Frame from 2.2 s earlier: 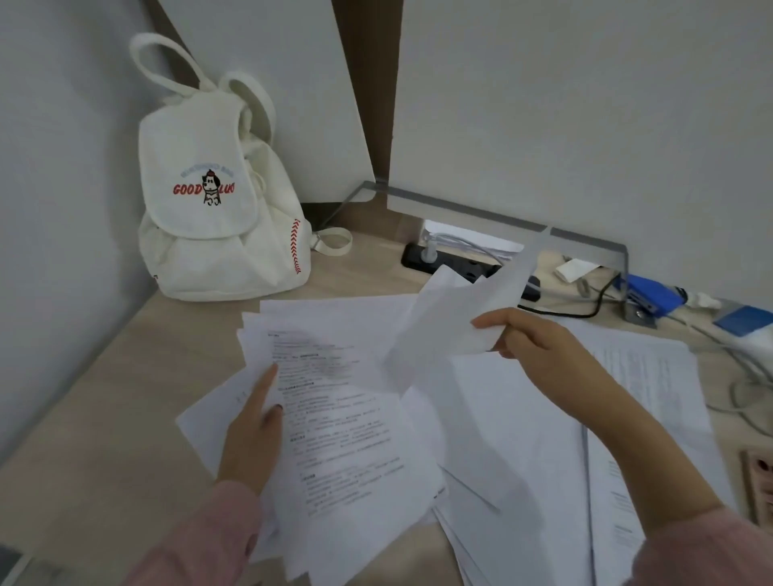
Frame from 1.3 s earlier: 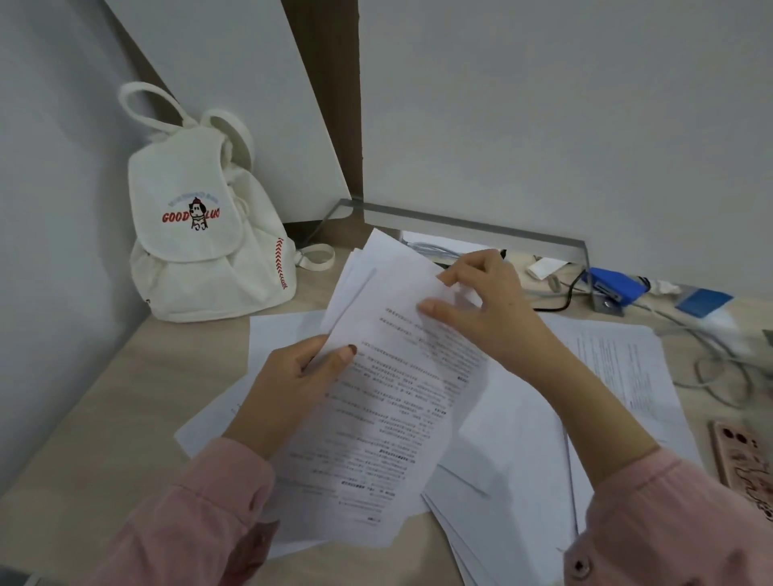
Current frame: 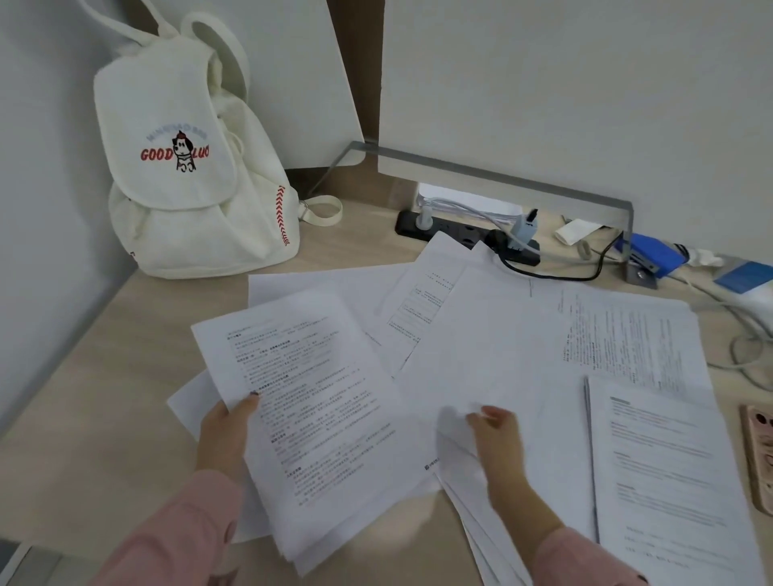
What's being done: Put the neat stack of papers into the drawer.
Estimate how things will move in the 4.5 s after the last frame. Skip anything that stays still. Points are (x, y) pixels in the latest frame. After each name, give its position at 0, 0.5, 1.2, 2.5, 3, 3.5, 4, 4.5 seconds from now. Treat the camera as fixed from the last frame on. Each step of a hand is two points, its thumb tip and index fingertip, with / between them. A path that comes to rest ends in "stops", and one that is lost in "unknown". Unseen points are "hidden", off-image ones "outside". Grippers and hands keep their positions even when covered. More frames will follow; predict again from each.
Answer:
stack of printed papers: (316, 423) (320, 422) (335, 430) (351, 418) (316, 427) (314, 432) (273, 409) (314, 452)
printed paper sheet: (477, 338) (491, 341) (386, 311) (350, 401) (311, 409) (308, 416) hidden hidden
printed sheet with short paragraphs: (417, 302) (417, 302) (417, 302) (437, 307) (458, 298) (424, 309) (406, 456) (321, 447)
left hand: (258, 396)/(259, 388) (273, 397)/(253, 377) (290, 376)/(294, 374) (296, 406)/(294, 395) (248, 415)/(252, 403) (249, 416)/(249, 407) (250, 411)/(254, 401) (278, 405)/(278, 394)
right hand: (467, 417)/(479, 414) (509, 406)/(502, 401) (415, 410)/(399, 395) (457, 383)/(463, 390) (468, 336)/(461, 333) (477, 382)/(470, 370) (468, 361)/(441, 355) (300, 342)/(277, 329)

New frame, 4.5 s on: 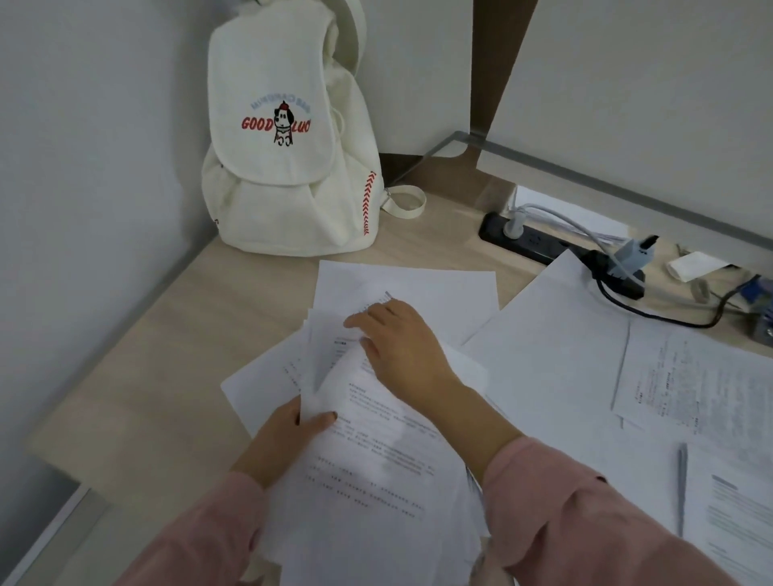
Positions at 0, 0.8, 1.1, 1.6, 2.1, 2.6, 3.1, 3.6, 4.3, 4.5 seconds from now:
stack of printed papers: (368, 465) (349, 412) (348, 397) (374, 395) (455, 327) (557, 347) (540, 361) (571, 379) outside outside
printed sheet with short paragraphs: (374, 459) (351, 401) hidden hidden hidden hidden hidden hidden hidden hidden
left hand: (338, 406)/(339, 394) (294, 364)/(295, 338) (323, 327)/(325, 311) (358, 325)/(349, 323) (367, 279)/(368, 252) (455, 324)/(462, 293) (452, 359)/(461, 346) (472, 371)/(480, 341) (723, 560)/outside (720, 582)/outside
right hand: (371, 345)/(350, 327) (473, 359)/(463, 357) (482, 387)/(471, 386) (417, 412)/(417, 386) (506, 339)/(498, 308) (610, 368)/(622, 337) (586, 398)/(593, 370) (622, 427)/(620, 395) outside outside

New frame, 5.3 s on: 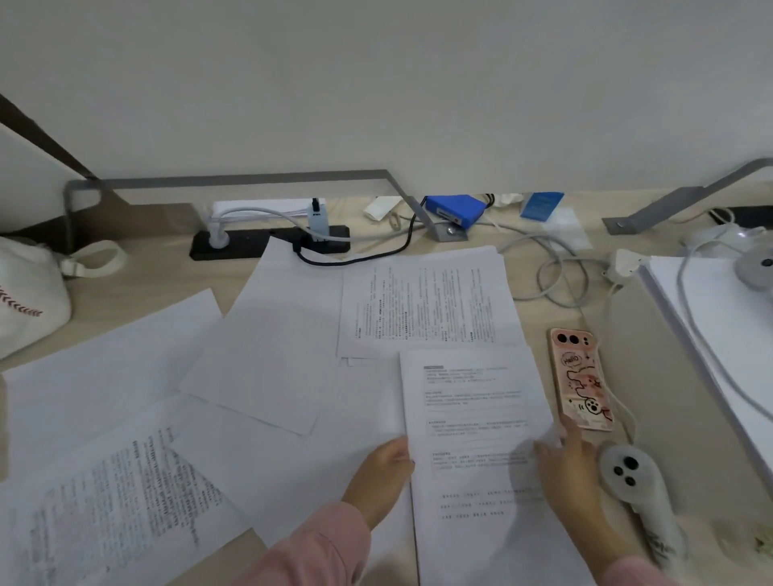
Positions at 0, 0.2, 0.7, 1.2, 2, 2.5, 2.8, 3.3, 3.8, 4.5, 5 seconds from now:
stack of printed papers: (486, 465) (373, 417) stops
sheet with dense text and handwriting: (115, 507) (115, 507) (115, 507) (2, 529) outside outside outside outside outside outside outside
printed paper sheet: (109, 381) (109, 381) (109, 381) (109, 381) (221, 362) (164, 311) (240, 372) (249, 366) (199, 458) (184, 471) (200, 345)
left hand: (411, 460)/(429, 456) (341, 453)/(353, 441) (27, 555)/outside outside outside outside outside outside outside outside outside
right hand: (539, 451)/(557, 421) (482, 431)/(497, 393) (168, 460)/(176, 415) outside/(67, 467) (180, 476)/(153, 447) outside (134, 367)/(133, 372) (190, 397)/(185, 395) outside (157, 519)/(161, 512) (168, 452)/(153, 440)

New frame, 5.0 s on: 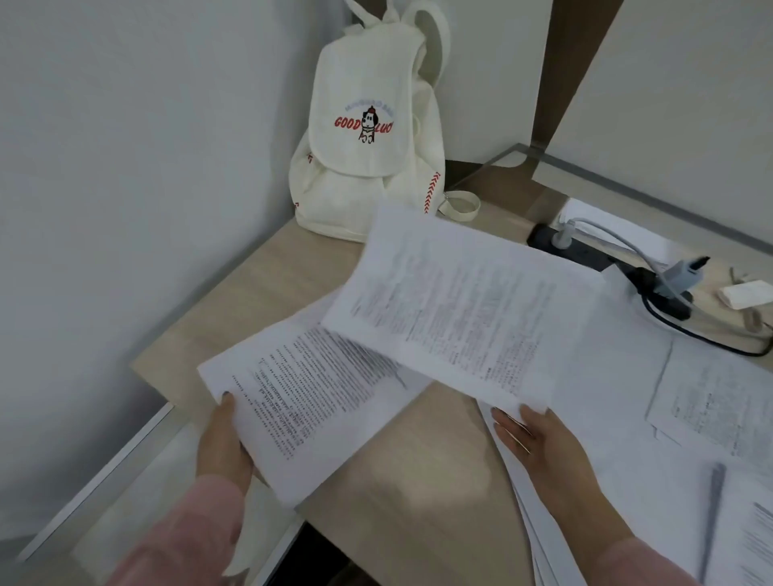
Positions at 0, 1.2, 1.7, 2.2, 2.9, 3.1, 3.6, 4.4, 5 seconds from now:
sheet with dense text and handwriting: (314, 387) (341, 521) (352, 528) (314, 446) (492, 347) (467, 356) hidden hidden hidden
printed paper sheet: (459, 308) (370, 406) (356, 411) (432, 387) (613, 420) (554, 426) (452, 391) (489, 410) (465, 462)
printed paper sheets: (715, 405) (715, 405) (715, 405) (715, 405) (715, 405) (715, 405) (715, 405) outside (591, 388)
left hand: (243, 389)/(257, 384) (238, 404)/(247, 405) (268, 395)/(274, 382) (350, 284)/(352, 288) (473, 318)/(489, 317) (509, 309)/(515, 328) (422, 345)/(410, 341) (453, 365)/(445, 365) (453, 367)/(447, 367)
right hand: (514, 408)/(505, 389) (476, 425)/(459, 426) (466, 436)/(472, 435) (464, 360)/(456, 344) (695, 421)/(663, 397) (624, 409)/(598, 399) (619, 412)/(639, 402) (707, 416)/(687, 411) (532, 389)/(512, 380)

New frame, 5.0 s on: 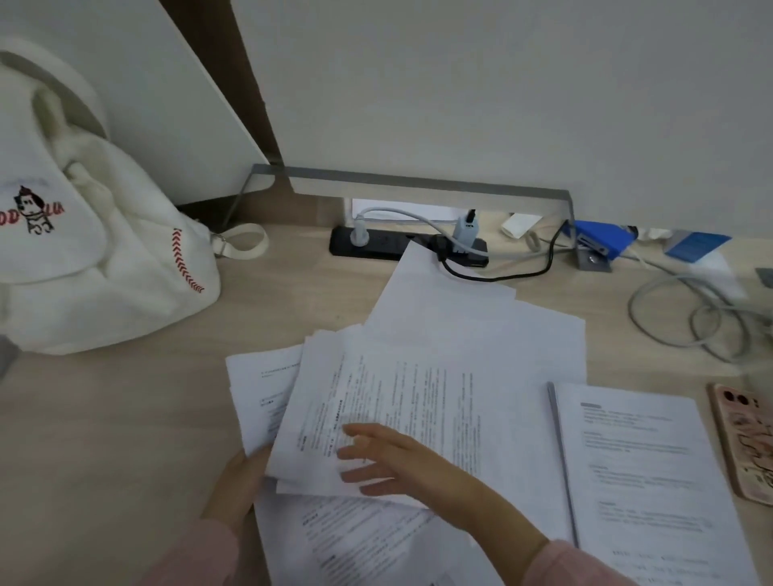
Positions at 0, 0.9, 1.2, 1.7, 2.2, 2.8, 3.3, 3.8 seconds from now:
printed paper sheet: (338, 532) (334, 544) (325, 543) (312, 568) (305, 567) hidden hidden hidden
printed paper sheets: (393, 417) (361, 431) (455, 361) (308, 480) (313, 476) (302, 489) (302, 494) (284, 543)
printed sheet with short paragraphs: (435, 302) (435, 302) (435, 302) (435, 302) (435, 302) (435, 302) (420, 346) (359, 344)
left hand: (287, 437)/(289, 433) (279, 470)/(278, 449) (261, 469)/(261, 450) (251, 463)/(260, 448) (239, 458)/(254, 462) (270, 467)/(265, 461) (264, 468)/(261, 458) (257, 475)/(259, 472)
right hand: (351, 439)/(335, 432) (474, 377)/(486, 378) (533, 376)/(529, 369) (435, 389)/(443, 368) (433, 398)/(442, 349) (411, 444)/(407, 428) (435, 412)/(442, 428) (380, 486)/(368, 460)

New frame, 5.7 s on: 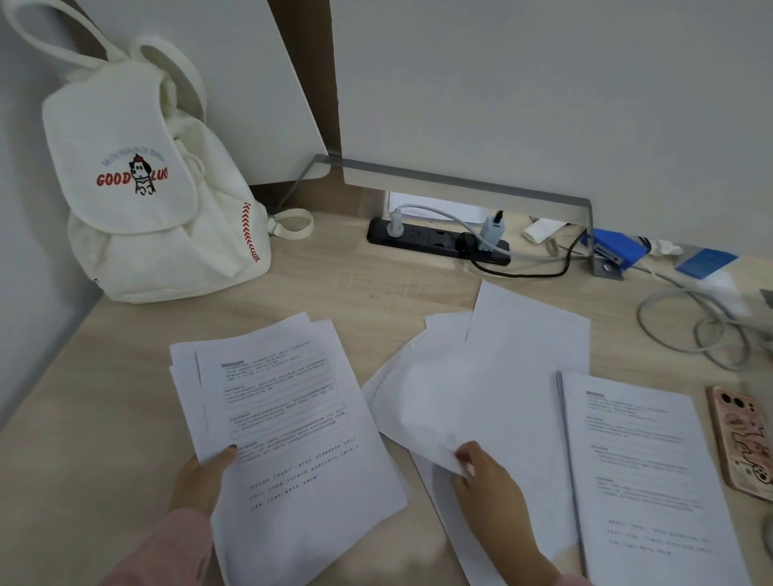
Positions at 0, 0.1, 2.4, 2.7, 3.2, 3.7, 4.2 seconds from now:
printed sheet with short paragraphs: (296, 441) (296, 440) (254, 492) (200, 504) (174, 510) (195, 490) (211, 486)
loose bunch of printed sheets: (441, 393) (435, 391) (374, 371) (388, 369) (398, 352) (373, 262) (422, 375)
left hand: (238, 446)/(227, 441) (238, 445)/(228, 440) (236, 447)/(228, 443) (240, 459)/(239, 446) (136, 529)/(127, 516) (164, 500)/(162, 496) (170, 499)/(159, 509)
right hand: (458, 463)/(455, 458) (468, 451)/(463, 456) (335, 494)/(346, 427) (320, 521)/(306, 412) (351, 423)/(358, 428) (442, 303)/(428, 279) (474, 409)/(463, 414)

